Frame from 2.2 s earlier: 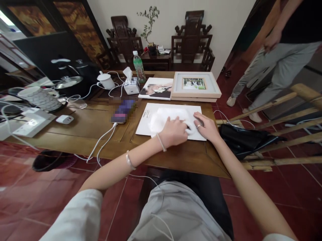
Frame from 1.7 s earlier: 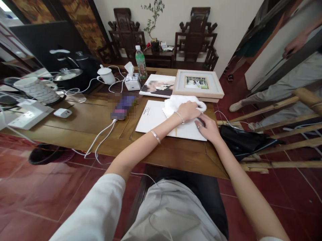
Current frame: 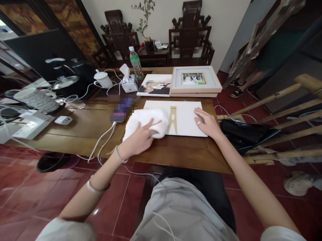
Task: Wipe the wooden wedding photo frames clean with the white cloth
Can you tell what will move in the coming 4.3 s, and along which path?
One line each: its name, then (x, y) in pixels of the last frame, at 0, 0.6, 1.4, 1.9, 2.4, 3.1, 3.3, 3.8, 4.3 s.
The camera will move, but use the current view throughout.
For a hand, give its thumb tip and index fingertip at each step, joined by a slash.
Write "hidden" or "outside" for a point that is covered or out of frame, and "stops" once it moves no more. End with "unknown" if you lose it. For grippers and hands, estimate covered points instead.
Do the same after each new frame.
white cloth: (146, 124) (158, 127) (173, 128) (170, 109) (170, 124) (170, 128) (147, 123) (143, 121) (143, 118)
left hand: (150, 135)/(158, 138) (160, 144)/(173, 146) (179, 145)/(185, 144) (176, 118)/(184, 117) (174, 141)/(182, 142) (175, 146)/(183, 147) (150, 137)/(161, 137) (156, 137)/(153, 137) (147, 134)/(154, 135)
right hand: (195, 118)/(191, 112) (195, 118)/(190, 111) (195, 118)/(191, 112) (195, 118)/(191, 111) (195, 118)/(190, 112) (205, 109)/(200, 105) (184, 126)/(181, 117) (171, 134)/(163, 123) (172, 132)/(166, 123)

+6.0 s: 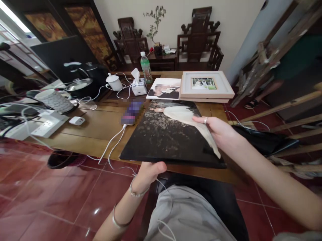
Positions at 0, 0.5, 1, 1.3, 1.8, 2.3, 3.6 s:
black bridal photo plaque with white back: (172, 131) (164, 125) (153, 120) (152, 123) (151, 124) (149, 108) (156, 96)
white wedding portrait plaque: (165, 88) (165, 88) (165, 88) (164, 88) (163, 85) (156, 79) (163, 79)
left hand: (164, 163)/(169, 137) (158, 142)/(158, 136) (142, 140)/(138, 138) (141, 143)/(138, 138) (138, 140)/(138, 130) (139, 119)/(140, 114) (161, 97)/(161, 97)
right hand: (190, 120)/(184, 117) (178, 120)/(175, 115) (178, 100)/(178, 101) (168, 100)/(168, 94) (164, 95)/(163, 90) (169, 83)/(162, 81) (165, 89)/(162, 86)

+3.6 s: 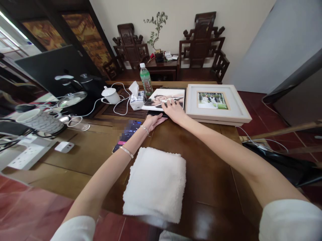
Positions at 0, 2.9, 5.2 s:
white cloth: (155, 183) (148, 147) (270, 104)
wooden frame with green lawn wedding photo: (214, 101) (232, 172) (192, 158)
left hand: (163, 114)/(162, 114) (149, 166)/(149, 159) (166, 153)/(164, 141)
right hand: (167, 108)/(163, 103) (278, 194)/(282, 195) (288, 129)/(259, 133)

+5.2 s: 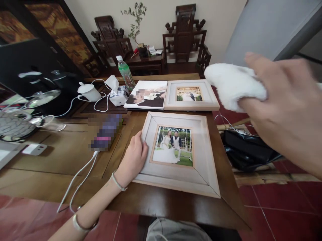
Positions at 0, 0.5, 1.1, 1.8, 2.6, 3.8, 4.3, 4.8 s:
white cloth: (233, 86) (200, 125) (251, 115) (202, 115) (200, 120) (210, 120) (212, 135) (207, 125)
wooden frame with green lawn wedding photo: (174, 147) (174, 144) (176, 141) (176, 140) (176, 139) (177, 138) stops
left hand: (145, 143)/(144, 132) (145, 138)/(149, 126) (149, 137)/(158, 128) (150, 134)/(160, 127) (149, 140)/(158, 128) (148, 137)/(159, 129) stops
right hand: (238, 102)/(221, 111) (210, 140)/(194, 137) (259, 99)/(262, 106) (218, 126)/(206, 118) (208, 136)/(193, 128) (205, 130)/(196, 130) (213, 148)/(199, 147) (208, 138)/(195, 135)

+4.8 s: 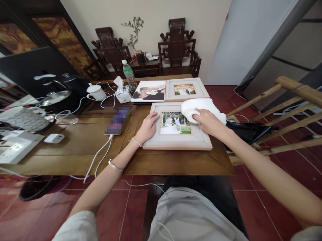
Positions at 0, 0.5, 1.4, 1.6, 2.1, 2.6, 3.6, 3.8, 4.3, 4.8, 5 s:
white cloth: (201, 110) (201, 110) (200, 110) (200, 110) (200, 109) (199, 109) (202, 115) (199, 108) (195, 111) (182, 102) (197, 100)
right hand: (202, 120)/(192, 119) (202, 120)/(192, 120) (202, 121)/(190, 119) (201, 120)/(190, 118) (201, 120)/(190, 119) (200, 120)/(189, 119) (204, 125)/(192, 125) (200, 118)/(190, 118) (197, 122)/(183, 120) (177, 110)/(171, 110) (192, 107)/(186, 109)

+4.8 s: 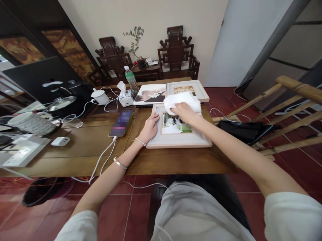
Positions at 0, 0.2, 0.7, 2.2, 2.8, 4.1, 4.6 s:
white cloth: (182, 104) (197, 101) (205, 118) (194, 113) (193, 111) (194, 116) (190, 109)
right hand: (177, 111)/(172, 112) (192, 108)/(186, 110) (205, 127)/(195, 131) (193, 124)/(182, 122) (189, 121)/(179, 116) (193, 127)/(182, 126) (191, 119)/(178, 115)

